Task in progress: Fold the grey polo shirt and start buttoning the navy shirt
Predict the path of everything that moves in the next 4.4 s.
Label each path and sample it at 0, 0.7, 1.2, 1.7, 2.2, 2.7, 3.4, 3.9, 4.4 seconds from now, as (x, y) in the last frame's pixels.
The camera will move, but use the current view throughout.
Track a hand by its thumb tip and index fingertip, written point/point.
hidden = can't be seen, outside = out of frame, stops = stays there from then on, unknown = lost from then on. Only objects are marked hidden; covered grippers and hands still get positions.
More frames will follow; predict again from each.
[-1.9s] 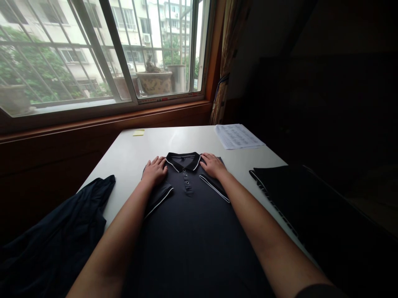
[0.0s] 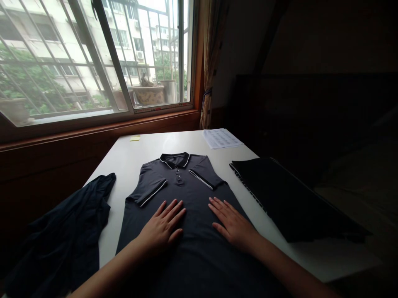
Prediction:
left hand: (181, 231)/(188, 211) (165, 295)/(178, 263) (164, 240)/(169, 218) (156, 293)/(166, 262) outside/(163, 270) (155, 293)/(163, 260) (159, 222)/(159, 203) (159, 223)/(159, 205) (158, 227)/(158, 207)
right hand: (214, 224)/(207, 205) (231, 246)/(222, 221) (179, 227)/(176, 206) (212, 294)/(196, 254) (237, 269)/(225, 239) (232, 249)/(226, 221) (224, 205)/(225, 190) (212, 194)/(215, 184) (216, 201)/(218, 187)

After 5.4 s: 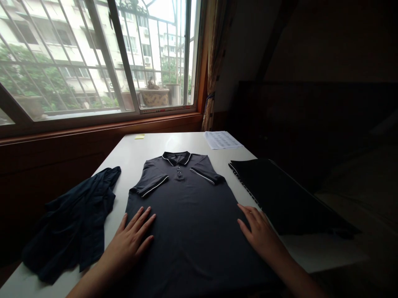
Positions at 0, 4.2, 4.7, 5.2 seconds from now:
grey polo shirt: (187, 219) (198, 221) (199, 219) (198, 211)
left hand: (150, 235)/(156, 215) (142, 189)/(144, 182) (151, 167)/(150, 164) (142, 162)/(141, 161)
right hand: (241, 219)/(237, 205) (289, 223)/(292, 234) (288, 226)/(290, 236) (274, 202)/(276, 209)

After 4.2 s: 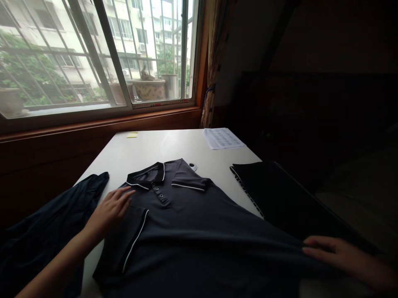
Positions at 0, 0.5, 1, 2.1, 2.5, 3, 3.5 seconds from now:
grey polo shirt: (196, 240) (196, 235) (195, 225) (187, 210) (185, 211) (185, 217) (193, 230)
left hand: (131, 201)/(135, 191) (143, 171)/(143, 167) (133, 166)/(133, 164) (104, 220)/(122, 214) (104, 241)/(120, 240) (111, 261)/(114, 266) (133, 243)/(134, 252)
right hand: (302, 245)/(304, 257) (301, 249)/(301, 258) (284, 219)/(284, 225) (251, 200)/(254, 184) (250, 239)/(249, 222) (257, 251)/(249, 226) (279, 247)/(270, 228)

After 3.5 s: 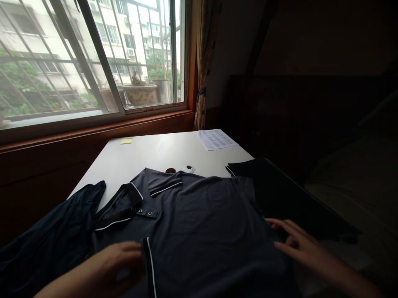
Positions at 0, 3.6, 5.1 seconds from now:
grey polo shirt: (196, 232) (199, 231) (189, 221)
left hand: (138, 251)/(139, 260) (111, 253)/(116, 250) (128, 175)/(128, 174)
right hand: (277, 239)/(267, 222) (284, 212)/(284, 208) (221, 159)/(219, 157)

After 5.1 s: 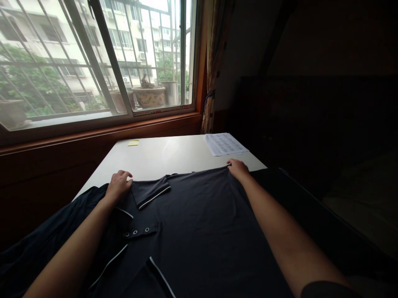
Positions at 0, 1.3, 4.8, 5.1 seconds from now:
grey polo shirt: (193, 232) (191, 231) (184, 238) (186, 231)
left hand: (132, 179)/(132, 178) (173, 187)/(176, 177) (115, 217)/(114, 215) (92, 234)/(102, 216)
right hand: (229, 166)/(227, 164) (215, 176)/(218, 168) (245, 184)/(243, 182) (240, 184)/(237, 181)

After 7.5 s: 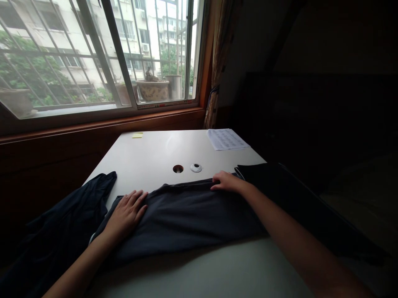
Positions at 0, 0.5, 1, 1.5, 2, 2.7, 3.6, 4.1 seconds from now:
grey polo shirt: (187, 218) (188, 218) (190, 219) (191, 215) (190, 215) (185, 215) (181, 225) (176, 229)
left hand: (147, 205)/(149, 192) (137, 211)/(139, 196) (169, 191)/(169, 187) (165, 185)/(164, 186) (165, 185)/(165, 183) (138, 269)/(154, 241) unknown
right hand: (210, 189)/(211, 185) (235, 179)/(233, 179) (241, 179)/(236, 178) (240, 176)/(235, 174) (233, 169)/(232, 169) (265, 225)/(250, 216) (294, 212)/(290, 209) (239, 180)/(237, 181)

